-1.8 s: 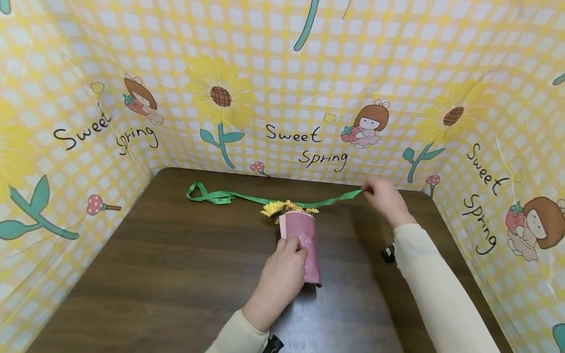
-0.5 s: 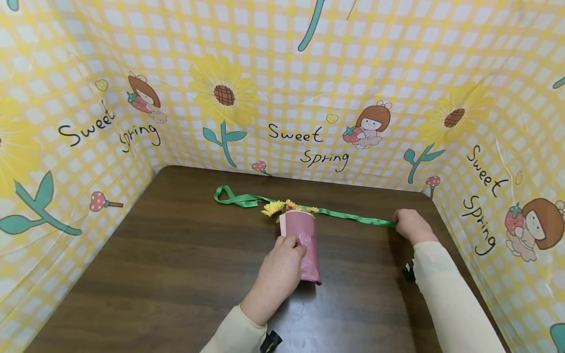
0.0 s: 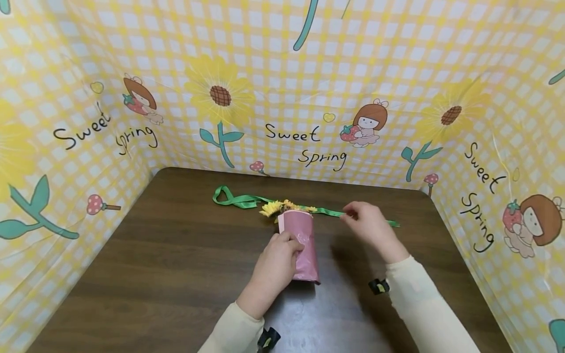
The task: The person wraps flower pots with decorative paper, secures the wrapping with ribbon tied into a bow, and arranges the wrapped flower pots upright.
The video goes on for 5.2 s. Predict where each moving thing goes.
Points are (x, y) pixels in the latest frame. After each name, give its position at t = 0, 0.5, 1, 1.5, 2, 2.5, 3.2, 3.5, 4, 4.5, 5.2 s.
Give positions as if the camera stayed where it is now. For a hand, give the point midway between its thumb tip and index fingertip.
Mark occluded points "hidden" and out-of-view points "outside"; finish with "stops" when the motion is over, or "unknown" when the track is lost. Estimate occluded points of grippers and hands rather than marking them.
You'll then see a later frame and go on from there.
flower pot wrapped in pink paper: (300, 238) (299, 239) (299, 239) (298, 239) (297, 239) (294, 233) (280, 190) stops
left hand: (291, 248) (289, 246) (278, 243) (279, 251) (278, 250) (273, 240) (262, 197) stops
right hand: (332, 214) (299, 237) (298, 245) (297, 246) (296, 247) (292, 240) (276, 197) stops

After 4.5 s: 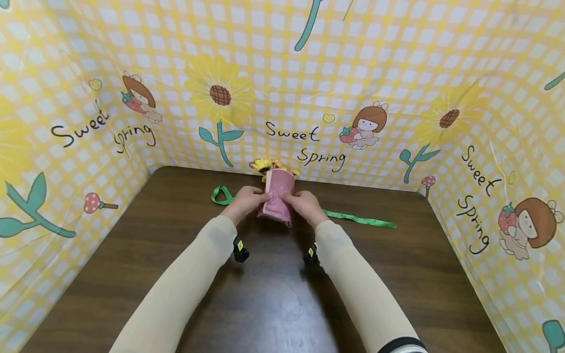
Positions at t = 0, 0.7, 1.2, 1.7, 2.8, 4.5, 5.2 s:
flower pot wrapped in pink paper: (278, 193) (277, 193) (281, 205) (286, 230) (285, 234) (286, 233) (287, 227)
green satin ribbon: (329, 214) (329, 214) (243, 205) (253, 227) (262, 236) (260, 239) (244, 236)
left hand: (260, 195) (260, 196) (264, 210) (269, 235) (242, 242) (196, 209) (279, 240)
right hand: (277, 198) (277, 196) (280, 210) (285, 235) (275, 246) (276, 245) (278, 239)

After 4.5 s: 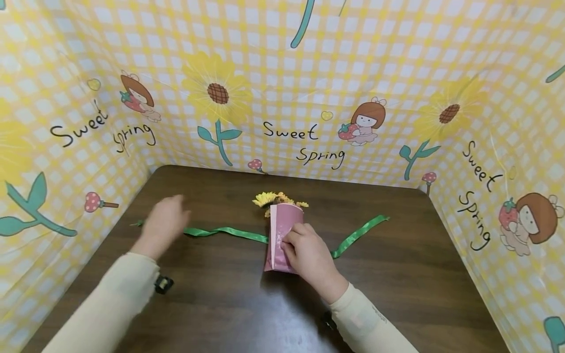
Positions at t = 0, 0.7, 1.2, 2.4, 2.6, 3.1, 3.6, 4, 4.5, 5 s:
green satin ribbon: (259, 237) (243, 234) (247, 235) (304, 241) (310, 240) (310, 240) (310, 240) (262, 239) (261, 237) (270, 223)
left hand: (195, 207) (278, 238) (281, 243) (279, 241) (276, 237) (267, 227) (200, 223) (170, 227) (212, 179) (309, 186)
right hand: (275, 242) (277, 237) (349, 227) (362, 226) (315, 224) (268, 239) (268, 245) stops

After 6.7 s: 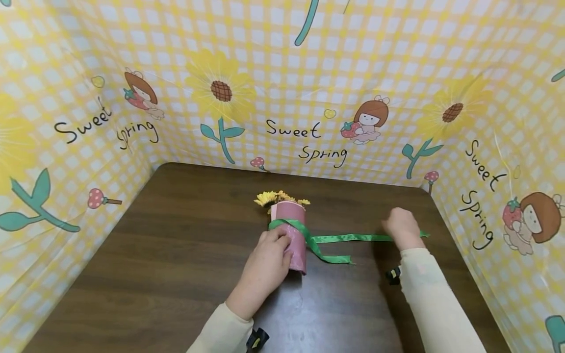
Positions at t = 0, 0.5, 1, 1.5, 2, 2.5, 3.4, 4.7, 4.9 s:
green satin ribbon: hidden (301, 228) (298, 227) (294, 225) (293, 225) (290, 223) (289, 217) (284, 223) (284, 225)
left hand: (282, 244) (281, 244) (280, 244) (278, 244) (274, 229) (275, 228) (277, 218) (275, 226) (273, 228)

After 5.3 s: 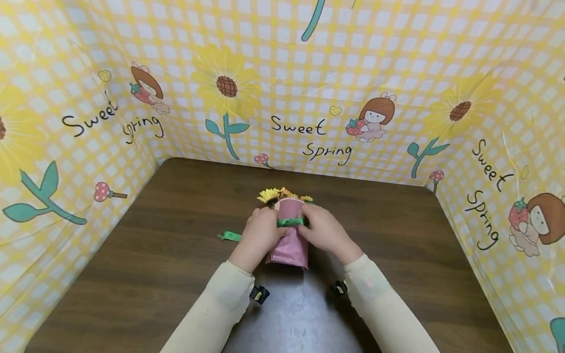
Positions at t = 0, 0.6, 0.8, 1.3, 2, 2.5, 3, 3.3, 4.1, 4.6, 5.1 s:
right hand: (291, 223) (303, 220) (298, 225) (289, 215) (285, 219) (287, 216) (287, 217) (294, 215) (294, 231) (298, 220) (295, 220)

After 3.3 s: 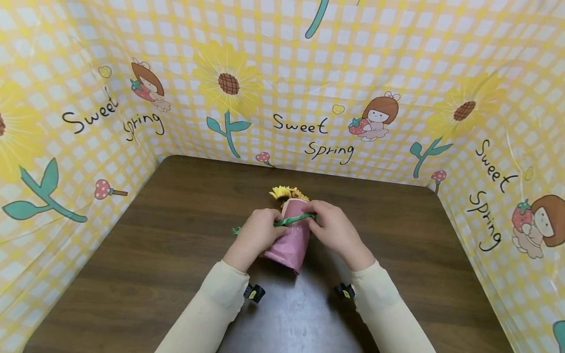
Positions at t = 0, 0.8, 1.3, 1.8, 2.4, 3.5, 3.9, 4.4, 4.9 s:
left hand: (278, 228) (276, 231) (277, 228) (275, 229) (272, 228) (253, 224) stops
right hand: (295, 214) (296, 231) (299, 220) (297, 220) (306, 219) (314, 229) (317, 231) (320, 231) (324, 228)

